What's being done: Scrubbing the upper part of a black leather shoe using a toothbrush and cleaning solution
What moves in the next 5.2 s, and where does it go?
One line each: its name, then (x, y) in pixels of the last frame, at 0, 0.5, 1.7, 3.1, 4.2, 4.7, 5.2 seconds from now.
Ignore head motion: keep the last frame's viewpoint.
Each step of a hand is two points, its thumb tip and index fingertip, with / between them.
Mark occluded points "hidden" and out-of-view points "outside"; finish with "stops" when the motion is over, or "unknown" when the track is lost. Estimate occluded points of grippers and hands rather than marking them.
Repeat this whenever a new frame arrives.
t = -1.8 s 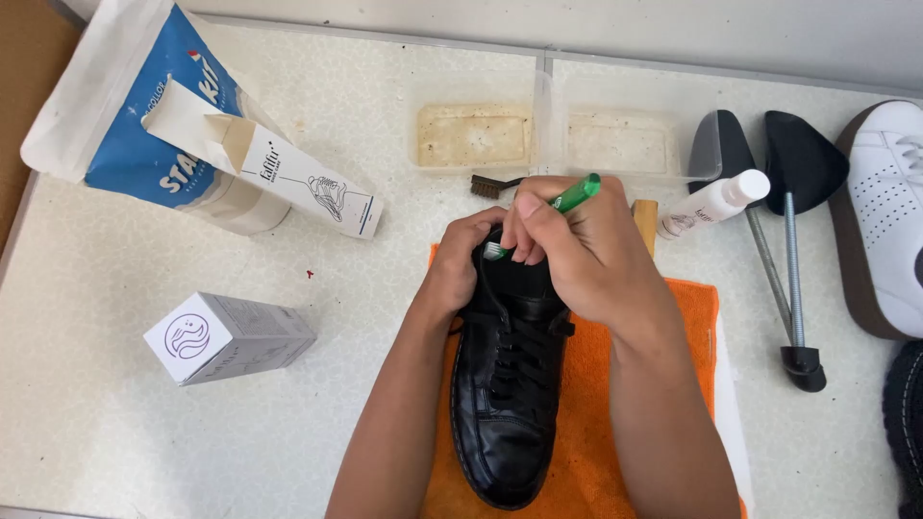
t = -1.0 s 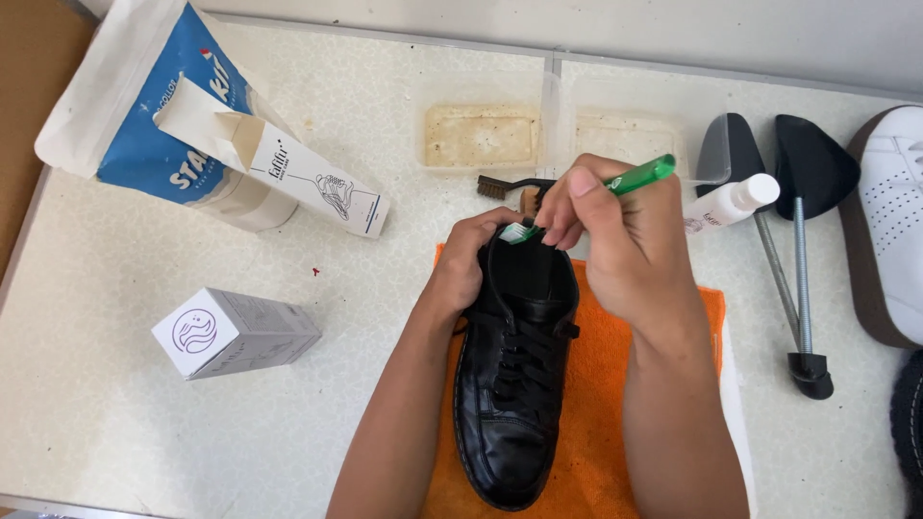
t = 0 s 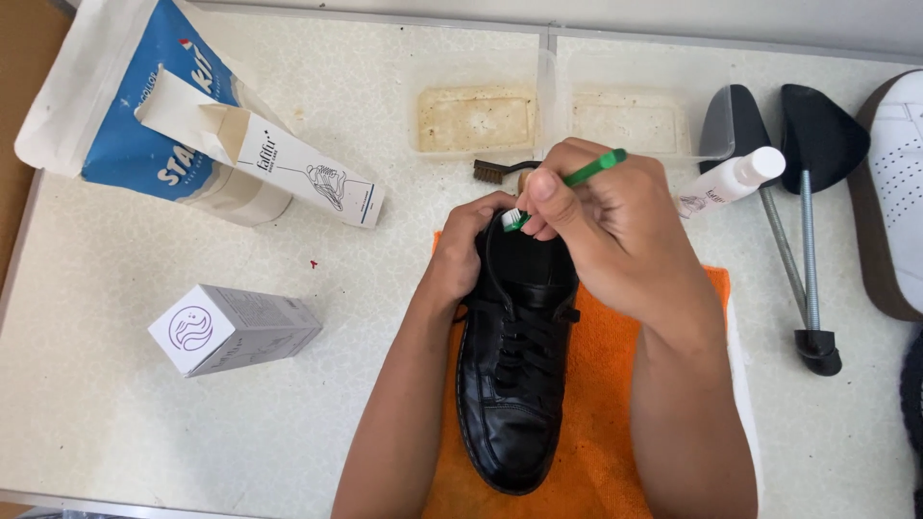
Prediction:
green toothbrush: (570, 182) (558, 187) (561, 179) (570, 185) (528, 201) (516, 265) (519, 418)
left hand: (489, 209)/(532, 214) (489, 207)/(532, 205) (493, 206)/(534, 214) (491, 207)/(534, 217) (492, 203)/(496, 240) (507, 220)/(522, 233) (489, 207)/(542, 211)
right hand: (531, 177)/(517, 221) (522, 182)/(514, 206) (523, 175)/(516, 215) (547, 177)/(523, 206) (506, 181)/(511, 237) (467, 253)/(502, 287) (516, 431)/(538, 457)

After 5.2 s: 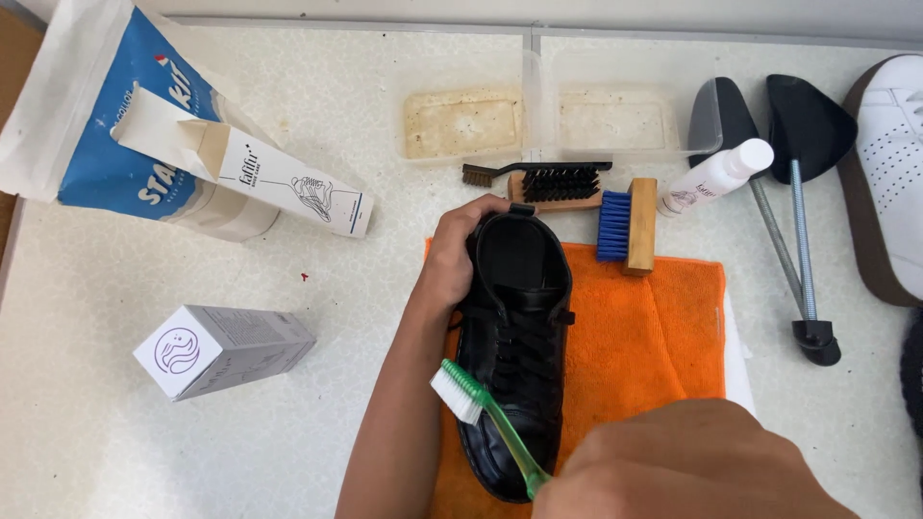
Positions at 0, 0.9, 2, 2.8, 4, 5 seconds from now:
green toothbrush: (508, 432) (620, 296) (532, 201) (542, 187) (508, 173) (524, 161)
left hand: (477, 213)/(531, 215) (474, 212)/(513, 212) (473, 213)/(510, 229) (479, 206)/(516, 241) (482, 208)/(524, 218) (481, 204)/(529, 211)
right hand: (503, 447)/(529, 472) (559, 279)/(556, 307) (507, 199)/(503, 254) (512, 177)/(509, 251) (515, 146)/(485, 196) (525, 152)/(493, 188)

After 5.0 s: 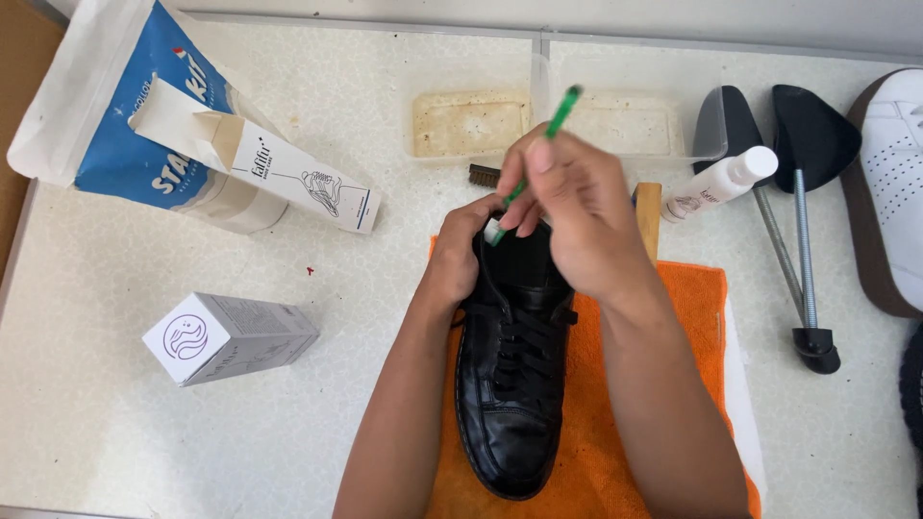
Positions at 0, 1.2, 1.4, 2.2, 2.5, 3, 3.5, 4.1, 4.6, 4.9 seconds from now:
green toothbrush: (534, 159) (504, 191) (569, 181) (538, 182) (561, 183) (572, 184) (564, 180) (529, 172) (547, 168) (546, 178)
left hand: (488, 203)/(534, 210) (486, 206)/(494, 255) (483, 206)/(525, 215) (476, 212)/(519, 231) (484, 208)/(529, 218) (478, 204)/(529, 208) (477, 198)/(528, 204) (471, 195)/(530, 204) (464, 192)/(530, 204) (464, 194)/(528, 207)
right hand: (536, 148)/(501, 185) (482, 199)/(481, 234) (542, 161)/(540, 233) (516, 171)/(508, 251) (537, 170)/(521, 243) (565, 161)/(531, 218) (554, 155)/(535, 206) (501, 156)/(503, 215) (537, 132)/(522, 192) (537, 141)/(521, 201)

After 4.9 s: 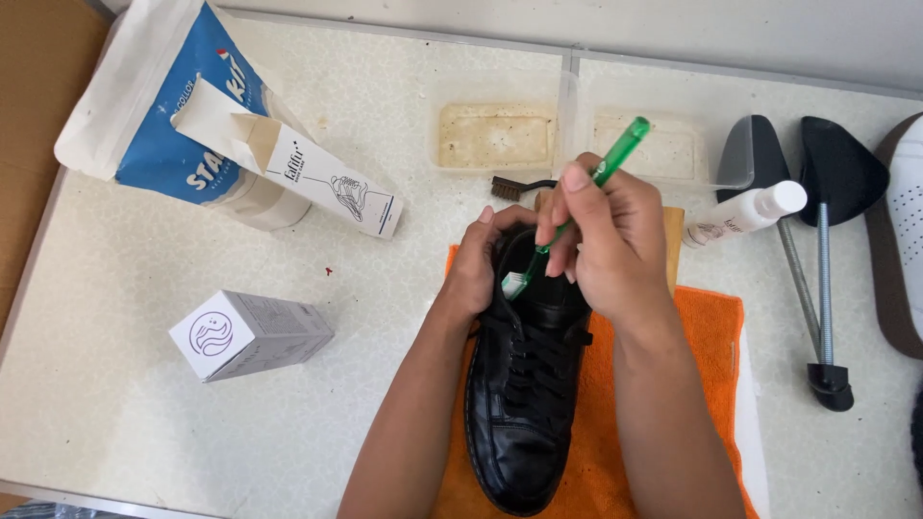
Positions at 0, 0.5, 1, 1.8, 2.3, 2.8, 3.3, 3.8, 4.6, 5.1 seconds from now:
green toothbrush: (578, 203) (547, 215) (545, 228) (573, 208) (654, 177) (535, 215) (573, 200) (596, 212) (585, 199) (599, 199)
left hand: (489, 207)/(551, 224) (498, 207)/(557, 226) (507, 208)/(564, 239) (501, 208)/(551, 228) (495, 207)/(555, 226) (495, 220)/(535, 256) (512, 207)/(532, 250) (513, 208)/(559, 223) (512, 209)/(549, 226) (515, 207)/(554, 229)
right hand: (573, 167)/(551, 223) (543, 181)/(518, 241) (529, 199)/(517, 251) (587, 168)/(549, 218) (672, 139)/(631, 185) (502, 215)/(492, 223) (532, 206)/(526, 202) (553, 204)/(546, 201) (543, 189)/(538, 189) (554, 187)/(550, 193)

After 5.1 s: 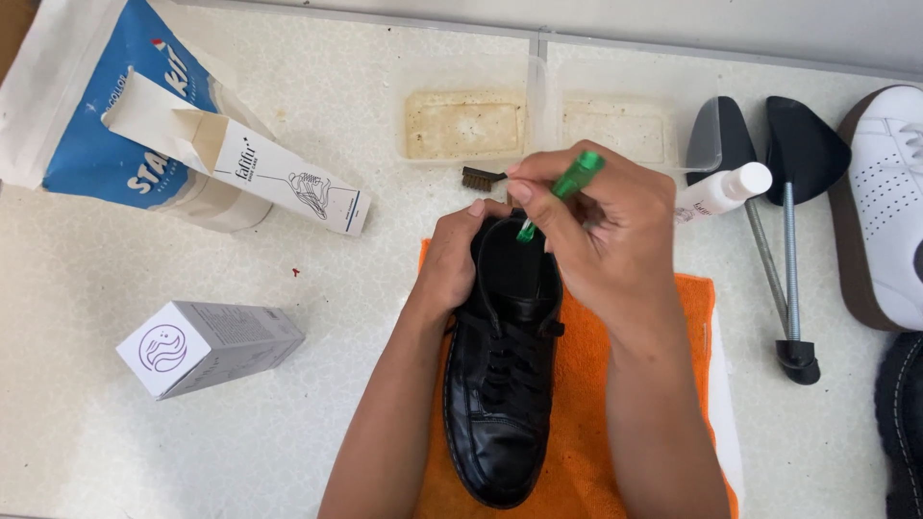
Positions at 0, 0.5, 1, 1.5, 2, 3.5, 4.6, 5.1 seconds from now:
green toothbrush: (561, 190) (564, 193) (568, 183) (561, 192) (574, 196) (609, 181) (582, 196) (588, 197)
right hand: (514, 179)/(510, 185) (517, 178)/(518, 173) (530, 167)/(529, 165) (522, 177)/(516, 175) (541, 178)/(535, 188) (568, 173)/(570, 153) (540, 197)/(549, 180) (547, 198)/(551, 180)

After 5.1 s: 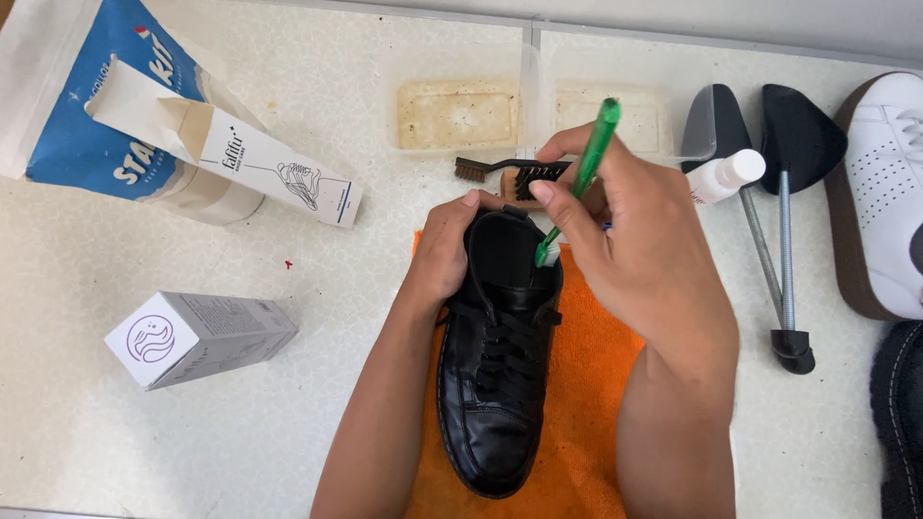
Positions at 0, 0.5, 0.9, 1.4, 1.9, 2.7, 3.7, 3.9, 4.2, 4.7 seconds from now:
green toothbrush: (580, 183) (571, 187) (579, 187) (592, 182) (595, 179) (591, 181) (548, 189) (561, 203) (571, 203) (587, 202)
left hand: (477, 189)/(515, 212) (477, 191)/(522, 216) (475, 190)/(518, 217) (476, 190)/(518, 217) (476, 190)/(514, 214) (474, 192)/(515, 215) (476, 192)/(519, 206) (479, 193)/(512, 207) (487, 195)/(503, 230) (489, 196)/(520, 209)
right hand: (539, 185)/(543, 166) (538, 185)/(544, 178) (540, 186)/(545, 177) (554, 177)/(562, 170) (550, 174)/(552, 173) (548, 183)/(554, 169) (505, 184)/(499, 213) (514, 196)/(501, 208) (526, 195)/(537, 233) (541, 196)/(546, 229)

